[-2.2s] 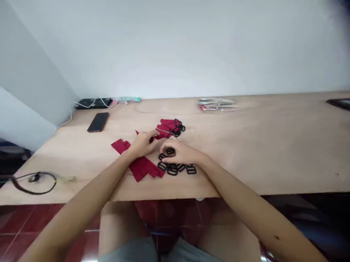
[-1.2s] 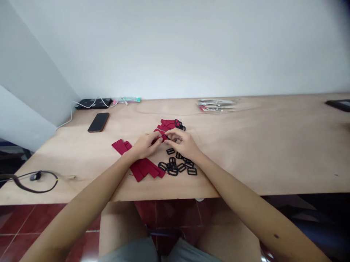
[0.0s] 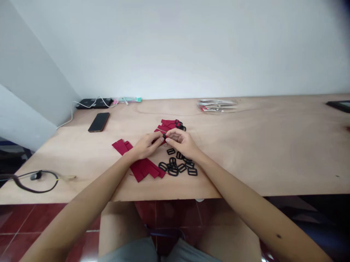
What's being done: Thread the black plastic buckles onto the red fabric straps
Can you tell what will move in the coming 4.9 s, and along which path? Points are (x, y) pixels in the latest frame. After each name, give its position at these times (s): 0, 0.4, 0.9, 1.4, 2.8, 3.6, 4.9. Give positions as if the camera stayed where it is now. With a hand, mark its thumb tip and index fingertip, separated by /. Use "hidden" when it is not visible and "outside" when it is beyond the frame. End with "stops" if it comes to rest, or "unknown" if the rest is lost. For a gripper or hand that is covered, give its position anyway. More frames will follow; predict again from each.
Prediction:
red fabric strap: (160, 138) (159, 138) (162, 138) (170, 131) (167, 137) (166, 139) (170, 132)
left hand: (163, 139)/(161, 144) (167, 142)/(168, 134) (167, 141)/(168, 134) (164, 140)/(164, 131) (169, 145)/(167, 134) (170, 147)/(169, 136) (169, 139)/(164, 132)
right hand: (166, 140)/(167, 137) (166, 137)/(169, 138) (168, 135)/(171, 138) (181, 127)/(183, 129) (168, 137)/(167, 131) (167, 139)/(168, 132) (177, 128)/(179, 129)

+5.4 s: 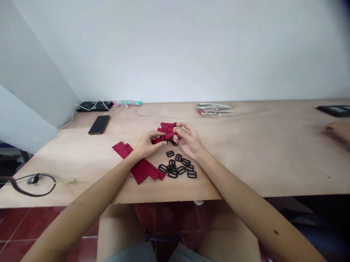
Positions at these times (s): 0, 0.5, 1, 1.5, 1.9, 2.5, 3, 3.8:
red fabric strap: (166, 136) (163, 139) (161, 140) (160, 140) (160, 137) (165, 137) stops
black plastic buckle: (162, 138) (165, 140) (166, 139) (165, 138) (167, 137) (165, 138) (164, 139) (170, 137)
left hand: (168, 143)/(167, 136) (168, 144)/(168, 138) (168, 144)/(167, 135) (167, 143)/(166, 135) (167, 141)/(163, 136) (164, 137)/(164, 140) (166, 137)/(164, 142) (158, 135)/(158, 139)
right hand: (176, 131)/(178, 126) (173, 134)/(172, 130) (168, 138)/(168, 132) (168, 138)/(167, 132) (168, 137)/(167, 131) (165, 141)/(166, 133) (165, 141)/(165, 133) (167, 141)/(167, 135)

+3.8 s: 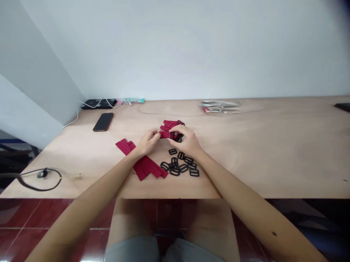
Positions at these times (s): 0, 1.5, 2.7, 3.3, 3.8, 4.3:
red fabric strap: hidden (131, 154) (154, 146) (156, 143) (149, 135) (148, 135)
black plastic buckle: (173, 151) (173, 151) (173, 151) (176, 150) (175, 141) (167, 136)
left hand: (160, 133)/(161, 137) (142, 151)/(142, 147) (142, 143)/(141, 139) (166, 152)/(169, 151) (161, 139)/(164, 138) (162, 137)/(163, 138)
right hand: (169, 139)/(169, 134) (177, 132)/(176, 134) (173, 152)/(170, 150) (180, 153)/(175, 149) (175, 142)/(176, 139) (169, 139)/(170, 134)

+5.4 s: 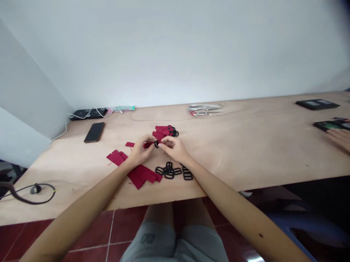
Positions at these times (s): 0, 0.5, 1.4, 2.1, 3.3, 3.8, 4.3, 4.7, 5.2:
red fabric strap: (146, 145) (149, 147) (161, 138) (158, 144) (164, 145) (158, 143) (160, 144) (160, 140) (160, 140)
black plastic buckle: (156, 144) (158, 145) (156, 144) (155, 143) (165, 145) (167, 145) (169, 144) stops
left hand: (154, 143)/(155, 142) (160, 149)/(159, 141) (158, 148)/(159, 140) (158, 148)/(159, 140) (160, 152)/(167, 145) (152, 149)/(157, 139) (154, 146)/(161, 145) (143, 145)/(151, 146) (150, 145)/(154, 145)
right hand: (158, 145)/(160, 145) (158, 144)/(162, 148) (165, 138)/(164, 133) (161, 142)/(162, 145) (157, 152)/(156, 141) (162, 144)/(164, 145) (164, 141)/(167, 143) (185, 154)/(183, 152) (180, 165)/(181, 162)

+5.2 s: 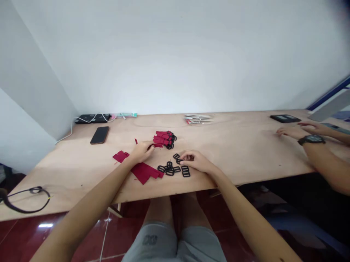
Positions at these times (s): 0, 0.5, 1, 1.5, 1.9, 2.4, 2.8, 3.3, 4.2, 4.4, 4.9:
red fabric strap: (144, 146) (148, 145) (147, 141) (151, 140) (154, 140) (152, 142) (157, 140) (163, 137) (161, 140) (159, 140) (157, 143)
black plastic buckle: (179, 161) (180, 154) (162, 137) (159, 142) (158, 142) (158, 142) (150, 142) (152, 141) (155, 143) stops
left hand: (153, 146)/(156, 147) (156, 146)/(160, 146) (153, 140)/(154, 143) (156, 141)/(156, 146) (157, 141)/(156, 146) (159, 145)/(157, 139) stops
right hand: (180, 163)/(180, 161) (181, 154)/(181, 152) (162, 136)/(161, 132) (159, 139)/(157, 137) (159, 138)/(157, 138) (158, 141)/(159, 143) (161, 137)/(163, 141) (173, 128)/(173, 130) (163, 135)/(162, 137) (160, 140)/(161, 143) (158, 142)/(159, 146)

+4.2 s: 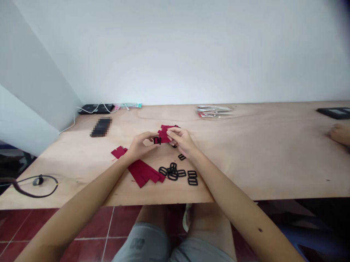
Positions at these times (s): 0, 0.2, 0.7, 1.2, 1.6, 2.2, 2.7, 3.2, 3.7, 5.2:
red fabric strap: (164, 137) (161, 138) (159, 141) (158, 140) (158, 140) (158, 141) (164, 135) (165, 135) (163, 139) (155, 143)
right hand: (167, 132)/(166, 133) (163, 138)/(164, 141) (160, 140)/(162, 145) (160, 138)/(161, 140) (156, 145)/(163, 144) (163, 143)/(170, 146) (174, 129)/(177, 133) (177, 124)/(178, 127) (165, 134)/(165, 132) (161, 141)/(160, 136)

